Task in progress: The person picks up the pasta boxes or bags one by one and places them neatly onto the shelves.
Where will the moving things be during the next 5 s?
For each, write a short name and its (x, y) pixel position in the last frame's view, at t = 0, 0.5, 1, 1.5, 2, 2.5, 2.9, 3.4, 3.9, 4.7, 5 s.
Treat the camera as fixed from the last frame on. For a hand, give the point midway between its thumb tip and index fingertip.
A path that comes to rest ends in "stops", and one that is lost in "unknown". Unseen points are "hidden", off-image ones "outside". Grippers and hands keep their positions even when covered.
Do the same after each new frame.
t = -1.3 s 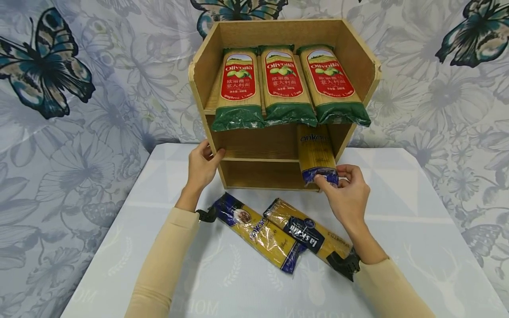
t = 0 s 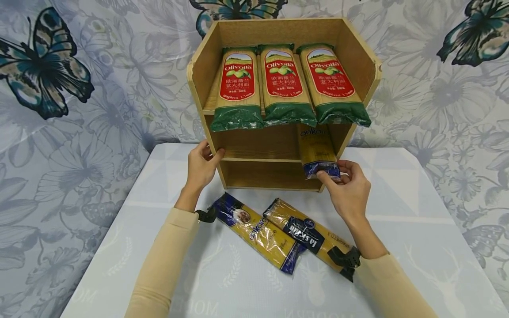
right hand: (330, 167) (337, 175) (335, 197) (335, 233) (336, 250) (336, 257) (333, 262) (332, 265) (331, 265) (331, 262) (331, 266)

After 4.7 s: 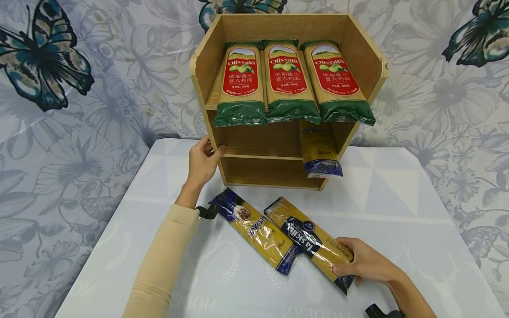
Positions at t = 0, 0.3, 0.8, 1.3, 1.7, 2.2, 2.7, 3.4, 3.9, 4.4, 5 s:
yellow and navy La Sicilia spaghetti bag: (309, 243) (309, 245) (309, 247) (306, 249) (308, 242) (301, 220) (289, 200) (286, 185) (286, 176) (285, 171) (284, 165)
right hand: (331, 260) (331, 264) (331, 262) (330, 264) (331, 260) (321, 247) (301, 229) (291, 211) (288, 204) (288, 201) (290, 195)

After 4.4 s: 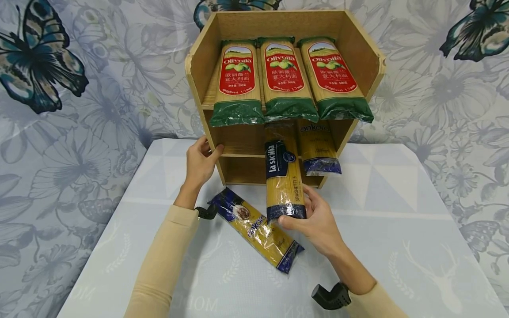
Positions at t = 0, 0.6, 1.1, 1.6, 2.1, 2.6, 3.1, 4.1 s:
yellow and navy La Sicilia spaghetti bag: (283, 170) (282, 164) (283, 159) (282, 155) (282, 152) (280, 149) stops
right hand: (287, 200) (289, 194) (289, 187) (289, 183) (288, 180) (287, 177) (288, 175) (288, 195)

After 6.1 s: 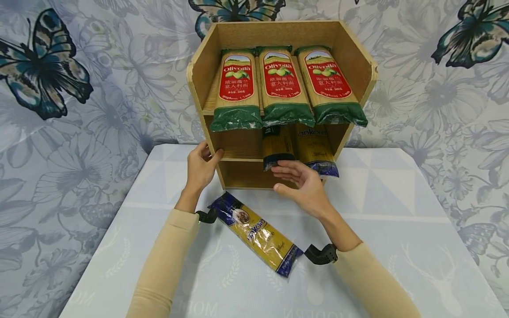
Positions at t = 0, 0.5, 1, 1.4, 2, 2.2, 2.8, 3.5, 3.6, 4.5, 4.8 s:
right hand: (276, 176) (276, 187) (280, 201) (276, 213) (271, 229) (271, 234) (271, 246) (269, 256) (269, 255) (267, 262) (269, 265)

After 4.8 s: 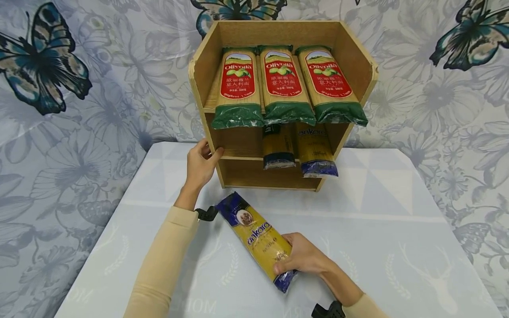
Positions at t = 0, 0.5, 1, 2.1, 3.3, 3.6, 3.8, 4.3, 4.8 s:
yellow and blue Ankara spaghetti bag: (259, 238) (263, 232) (265, 229) (253, 205) (247, 175) (246, 166) stops
right hand: (269, 263) (272, 260) (274, 262) (251, 236) (240, 193) (239, 183) (239, 179) (246, 187) (252, 193)

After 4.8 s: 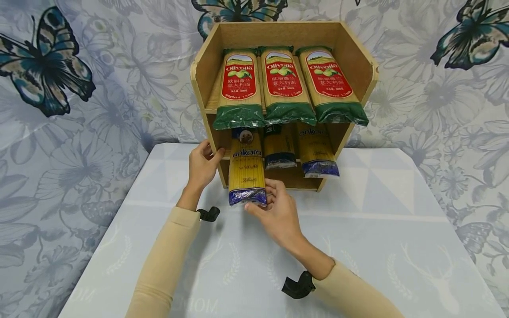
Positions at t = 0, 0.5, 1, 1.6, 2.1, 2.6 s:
yellow and blue Ankara spaghetti bag: (247, 163) (246, 156) (247, 151) (246, 151) (247, 151) (246, 146)
right hand: (253, 193) (252, 182) (253, 176) (248, 196) (235, 195) (235, 187)

